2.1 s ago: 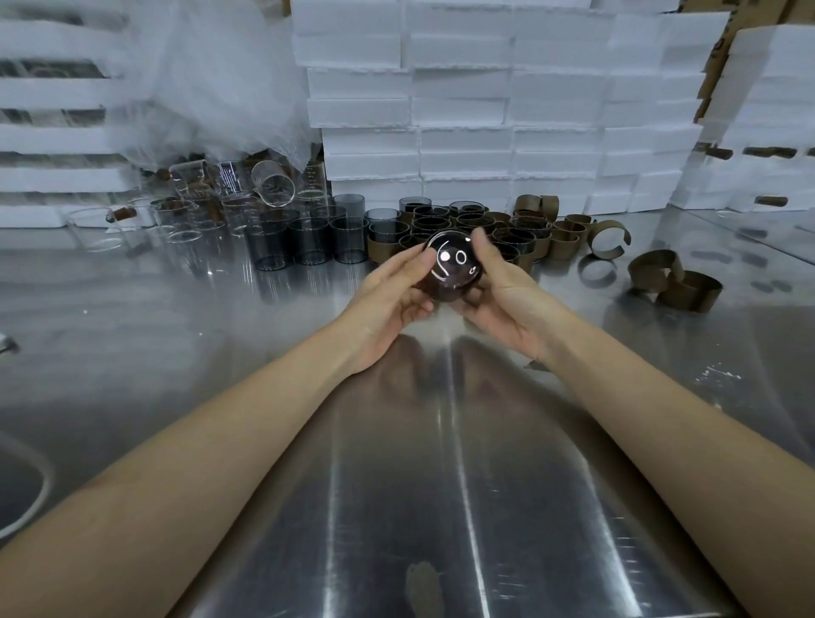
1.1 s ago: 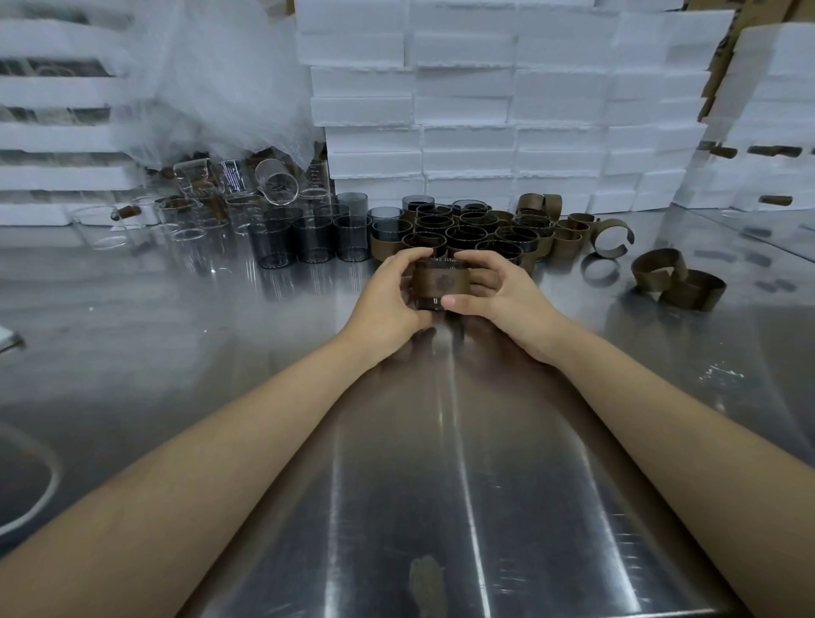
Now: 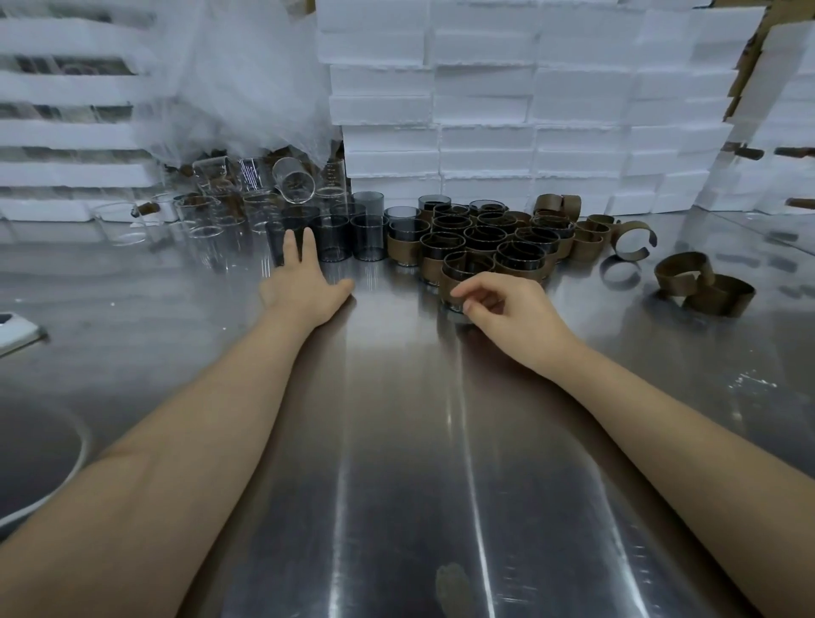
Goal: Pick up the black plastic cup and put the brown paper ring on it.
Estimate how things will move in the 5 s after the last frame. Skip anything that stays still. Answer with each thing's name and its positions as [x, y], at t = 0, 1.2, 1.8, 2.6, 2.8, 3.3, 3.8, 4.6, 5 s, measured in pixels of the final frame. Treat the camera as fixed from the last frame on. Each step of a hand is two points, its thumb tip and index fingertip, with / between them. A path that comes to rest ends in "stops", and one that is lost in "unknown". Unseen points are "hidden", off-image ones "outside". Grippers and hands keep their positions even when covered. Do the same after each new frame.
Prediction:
black translucent plastic cup: [292, 237] [375, 274] [480, 274] [481, 269] [482, 271] [461, 294] [453, 294] [479, 269] [471, 269]
left hand: [347, 275]/[305, 223] [395, 268]/[355, 266] [496, 309]/[471, 249] [465, 288]/[460, 250] [452, 269]/[457, 251] [456, 259]/[451, 264] [479, 301]/[449, 265] [441, 250]/[470, 239] [489, 289]/[451, 217]
right hand: [469, 301]/[451, 295] [459, 317]/[446, 286] [455, 312]/[485, 248] [458, 311]/[485, 245] [459, 312]/[486, 247] [453, 317]/[450, 260] [454, 322]/[441, 263] [458, 312]/[478, 256] [484, 239]/[433, 278]

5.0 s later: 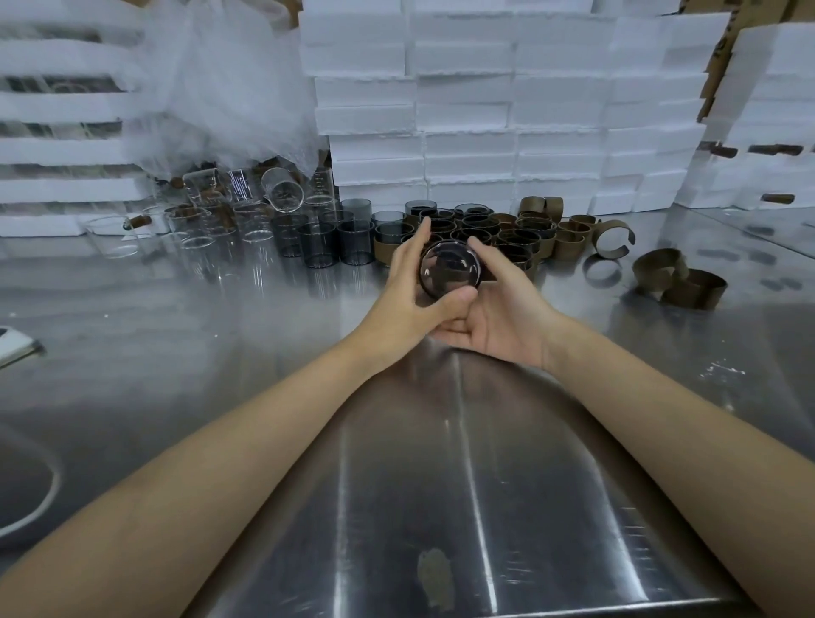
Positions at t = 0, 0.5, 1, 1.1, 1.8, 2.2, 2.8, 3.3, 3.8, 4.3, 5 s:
black translucent plastic cup: [450, 270] [445, 281] [437, 285] [435, 284] [439, 278] [443, 280] [442, 271] [473, 281] [447, 282] [450, 276] [462, 276]
left hand: [470, 289]/[432, 221] [438, 261]/[452, 256] [473, 294]/[455, 263] [471, 284]/[454, 267] [431, 241]/[453, 259] [428, 253]/[451, 252] [398, 279]/[418, 239] [472, 294]/[465, 230] [469, 295]/[456, 262] [413, 242]/[468, 261] [436, 265]/[476, 287]
right hand: [463, 241]/[417, 280] [453, 250]/[420, 297] [454, 254]/[421, 301] [454, 254]/[422, 301] [455, 251]/[429, 297] [457, 249]/[428, 299] [431, 311]/[453, 268] [451, 303]/[468, 280] [452, 327]/[466, 285] [455, 321]/[446, 232] [498, 299]/[477, 302]

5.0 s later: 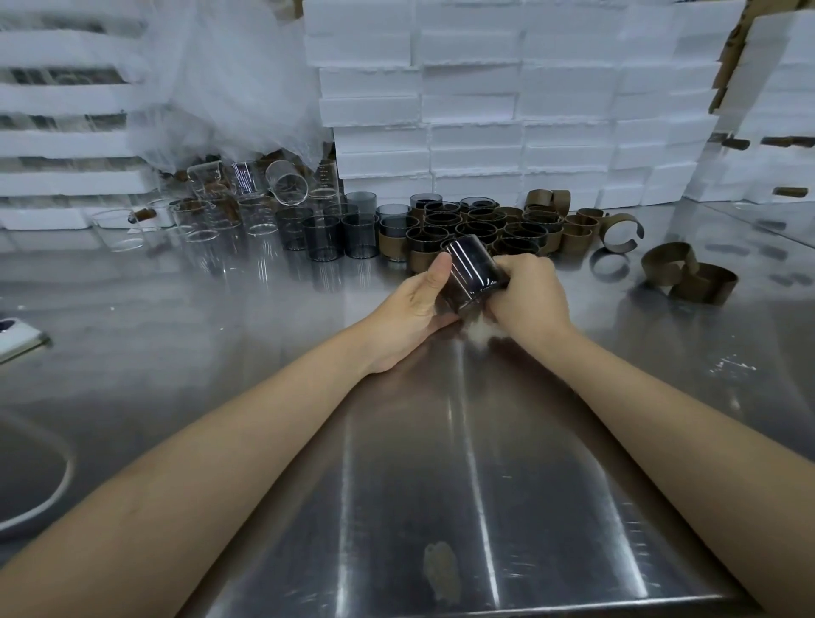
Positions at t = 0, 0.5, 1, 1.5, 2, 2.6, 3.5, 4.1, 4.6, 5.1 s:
black translucent plastic cup: [467, 270] [434, 279] [453, 271] [458, 261] [460, 273] [453, 263] [443, 277] [452, 288] [460, 286] [467, 284]
brown paper ring: [669, 264] [669, 264] [669, 264] [669, 264] [669, 264] [669, 264] [574, 254] [551, 217] [478, 259] [476, 258]
left hand: [441, 259]/[482, 282] [419, 237]/[434, 239] [432, 241]/[440, 262] [425, 243]/[430, 220] [466, 261]/[440, 210] [475, 278]/[445, 243] [461, 259]/[429, 243] [467, 264]/[465, 248] [460, 285]/[470, 248] [448, 269]/[473, 246]
right hand: [504, 293]/[483, 296] [457, 317]/[428, 231] [447, 316]/[442, 277] [433, 297]/[464, 261] [433, 307]/[468, 277] [476, 296]/[456, 233] [579, 258]/[584, 288] [572, 212]/[557, 208] [503, 233]/[495, 239] [499, 242]/[521, 266]

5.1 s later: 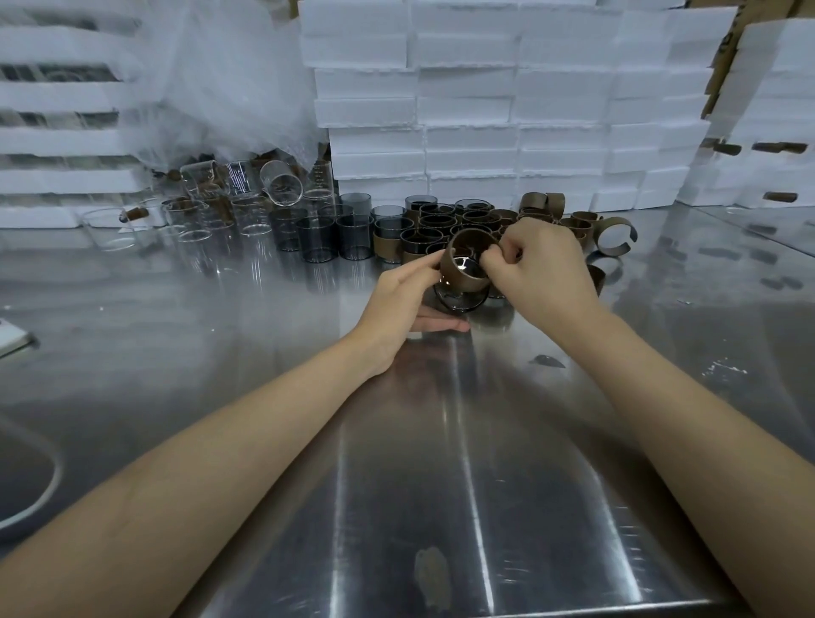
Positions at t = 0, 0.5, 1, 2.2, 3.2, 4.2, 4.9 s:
black translucent plastic cup: [461, 285] [464, 288] [464, 289] [449, 266] [442, 282] [459, 293] [461, 260]
brown paper ring: [470, 260] [464, 271] [463, 275] [451, 255] [441, 279] [460, 300] [453, 276]
left hand: [442, 271]/[467, 248] [463, 289]/[472, 256] [450, 302]/[461, 257] [424, 240]/[452, 266] [448, 314]/[411, 265] [435, 318]/[438, 278] [365, 285]/[345, 276]
right hand: [493, 244]/[515, 268] [486, 254]/[521, 280] [486, 265]/[516, 279] [477, 251]/[451, 249] [451, 312]/[470, 268] [447, 314]/[470, 293] [484, 285]/[489, 270]

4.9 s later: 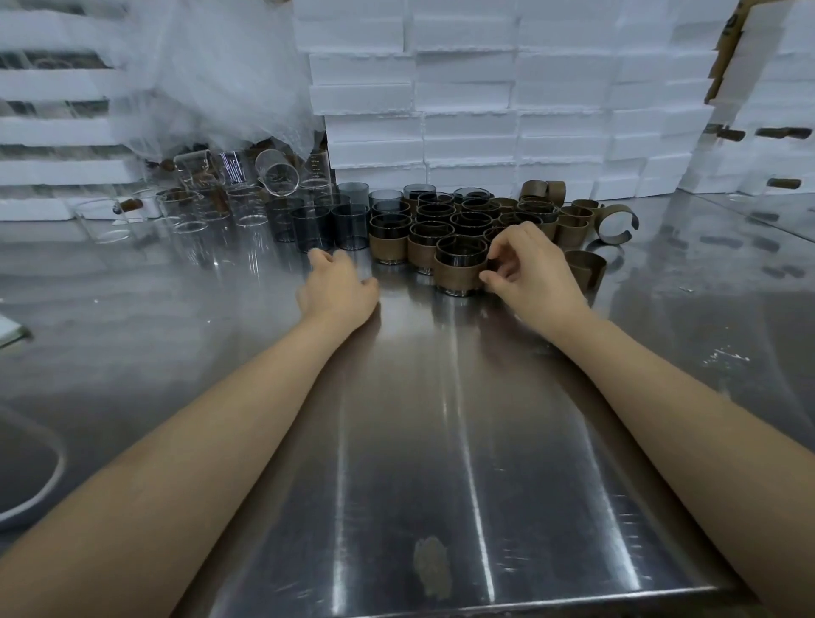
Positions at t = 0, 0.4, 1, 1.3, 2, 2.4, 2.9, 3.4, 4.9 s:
black translucent plastic cup: [352, 227] [352, 227] [342, 225] [406, 275] [458, 266] [456, 271] [461, 269] [451, 282] [454, 268]
left hand: [363, 275]/[343, 266] [367, 255]/[350, 250] [360, 247]/[348, 246] [415, 273]/[391, 267] [466, 290]/[450, 259] [448, 291]/[444, 261] [449, 285]/[447, 246] [420, 249]/[439, 257] [455, 297]/[449, 244]
right hand: [483, 274]/[489, 258] [466, 296]/[447, 264] [463, 295]/[444, 263] [452, 304]/[443, 267] [438, 309]/[455, 249] [433, 314]/[440, 259] [441, 317]/[447, 252] [445, 304]/[431, 250] [443, 313]/[440, 248]

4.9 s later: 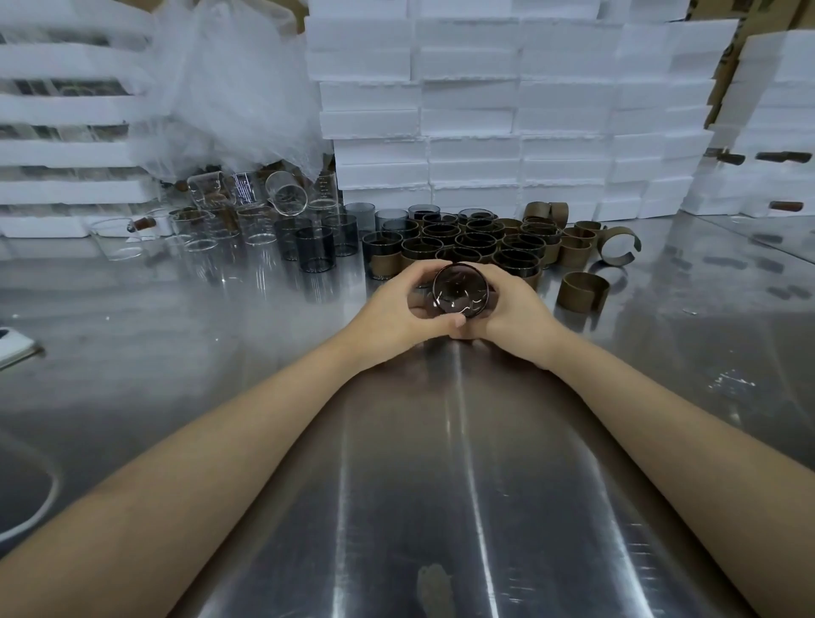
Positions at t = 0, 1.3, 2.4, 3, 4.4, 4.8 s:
black translucent plastic cup: [458, 292] [445, 302] [440, 298] [436, 298] [466, 291] [449, 290]
left hand: [459, 318]/[453, 266] [446, 279]/[458, 275] [455, 293]/[455, 276] [466, 286]/[451, 278] [464, 286]/[449, 229] [474, 286]/[462, 274]
right hand: [447, 333]/[445, 270] [459, 278]/[428, 311] [458, 286]/[438, 313] [460, 293]/[436, 316] [442, 322]/[461, 299] [446, 330]/[463, 291]

